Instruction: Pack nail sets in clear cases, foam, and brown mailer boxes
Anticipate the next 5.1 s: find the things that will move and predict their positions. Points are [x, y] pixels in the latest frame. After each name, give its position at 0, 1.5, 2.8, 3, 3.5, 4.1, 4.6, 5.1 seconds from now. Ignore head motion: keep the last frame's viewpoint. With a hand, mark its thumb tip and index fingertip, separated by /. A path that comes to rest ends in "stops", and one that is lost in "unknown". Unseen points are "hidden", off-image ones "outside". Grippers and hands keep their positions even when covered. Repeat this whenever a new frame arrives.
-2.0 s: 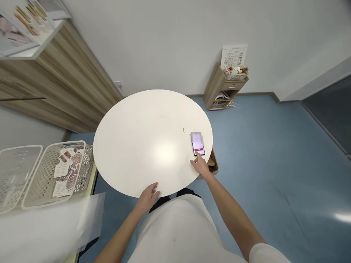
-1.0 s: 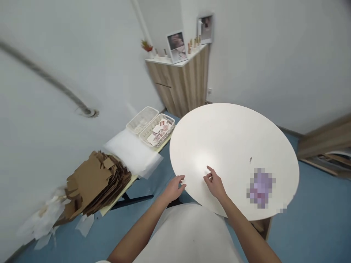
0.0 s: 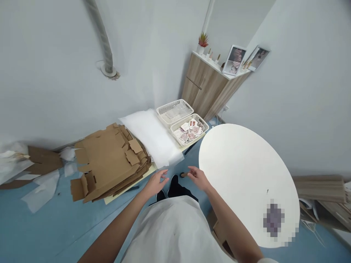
white card of pink press-on nails: hidden hidden [239, 191] [243, 193] [253, 196] [248, 195] [242, 186] [225, 168]
left hand: [168, 177]/[168, 170] [183, 133]/[183, 135] [232, 188]/[229, 185] [240, 188]/[238, 187] [247, 194]/[243, 189] [246, 188]/[243, 186] [241, 179]/[238, 178] [220, 172]/[225, 162]
right hand: [189, 173]/[187, 166] [183, 133]/[179, 130] [246, 198]/[246, 195] [251, 200]/[250, 196] [261, 202]/[256, 200] [252, 203]/[248, 201] [240, 194]/[245, 186] [222, 174]/[226, 168]

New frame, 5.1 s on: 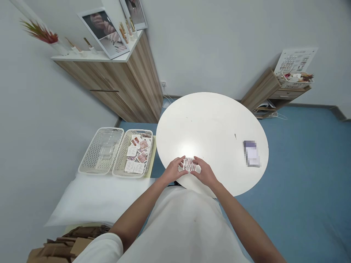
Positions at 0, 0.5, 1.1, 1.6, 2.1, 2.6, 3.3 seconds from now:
white card of pink press-on nails: [189, 165] [171, 164] [171, 160] [167, 149] stops
left hand: [188, 173]/[187, 156] [170, 170]/[170, 158] [167, 172]/[169, 163] [166, 161]/[165, 152] [164, 162]/[165, 151] [166, 169]/[166, 158] [179, 192]/[179, 184]
right hand: [192, 172]/[192, 162] [174, 170]/[173, 161] [173, 172]/[173, 164] [169, 161]/[168, 153] [169, 160]/[168, 152] [174, 168]/[173, 157] [183, 188]/[177, 181]

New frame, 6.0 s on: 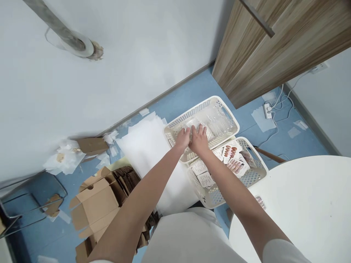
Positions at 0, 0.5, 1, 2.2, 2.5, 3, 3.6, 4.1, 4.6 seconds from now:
clear hinged plastic case: [192, 126] [190, 134] [183, 252] outside outside outside outside outside outside
right hand: [190, 140]/[193, 126] [189, 145]/[192, 139] outside/[203, 249] outside outside outside outside outside outside

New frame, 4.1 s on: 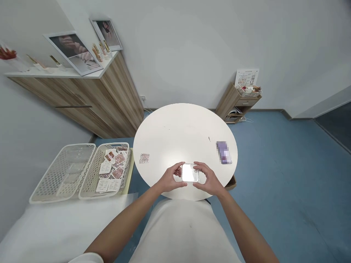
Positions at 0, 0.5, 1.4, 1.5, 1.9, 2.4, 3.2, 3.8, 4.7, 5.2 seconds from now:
clear hinged plastic case: [190, 172] [190, 171] [196, 181] [195, 180] [191, 172] [192, 172] [190, 161] [191, 159] stops
left hand: [186, 185]/[186, 164] [187, 185]/[185, 163] [187, 192]/[187, 184] [188, 190]/[187, 183] [187, 184]/[185, 177] [188, 180]/[187, 175] [188, 172]/[184, 169] [190, 169]/[184, 165] [160, 179]/[158, 175] [140, 167]/[139, 157]
right hand: [195, 185]/[194, 168] [195, 184]/[194, 168] [205, 166]/[197, 172] [204, 169]/[195, 172] [201, 182]/[198, 175] [195, 182]/[198, 173] [197, 171]/[194, 165] [197, 168]/[195, 162] [198, 169]/[198, 163] [158, 174]/[157, 165]

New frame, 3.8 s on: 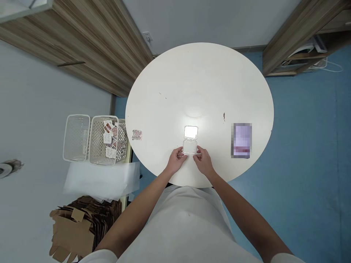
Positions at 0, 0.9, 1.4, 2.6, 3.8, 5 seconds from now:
white card of pink press-on nails: [137, 135] [137, 135] [137, 135] [139, 142] [190, 147] [190, 147]
left hand: [186, 156]/[182, 147] [151, 161]/[151, 154] [133, 144]/[132, 132] [136, 149]/[135, 136] [185, 154]/[187, 142] [182, 150]/[182, 143]
right hand: [195, 156]/[196, 147] [194, 160]/[198, 151] [150, 155]/[151, 144] [144, 149]/[145, 137] [196, 154]/[196, 142] [200, 145]/[202, 137]

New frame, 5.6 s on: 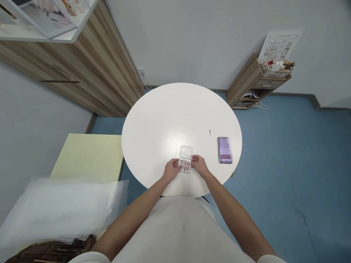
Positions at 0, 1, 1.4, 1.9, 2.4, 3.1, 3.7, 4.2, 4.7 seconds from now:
white card of pink press-on nails: [185, 166] [183, 182] [176, 190] [170, 195] [175, 191] [185, 179] [187, 171] [161, 167] [133, 154]
clear hinged plastic case: [185, 161] [183, 178] [177, 186] [170, 195] [175, 191] [185, 179] [187, 171] [161, 167] [133, 153]
left hand: [182, 166]/[179, 161] [178, 180]/[181, 181] [169, 188]/[174, 187] [163, 188]/[167, 187] [168, 187]/[171, 185] [181, 186]/[180, 174] [183, 177]/[179, 166] [159, 175]/[155, 163] [132, 161]/[130, 149]
right hand: [192, 164]/[191, 157] [192, 178]/[191, 168] [186, 180]/[185, 171] [183, 189]/[179, 185] [185, 196]/[186, 185] [192, 183]/[193, 175] [193, 174]/[195, 166] [167, 174]/[170, 159] [140, 160]/[142, 147]

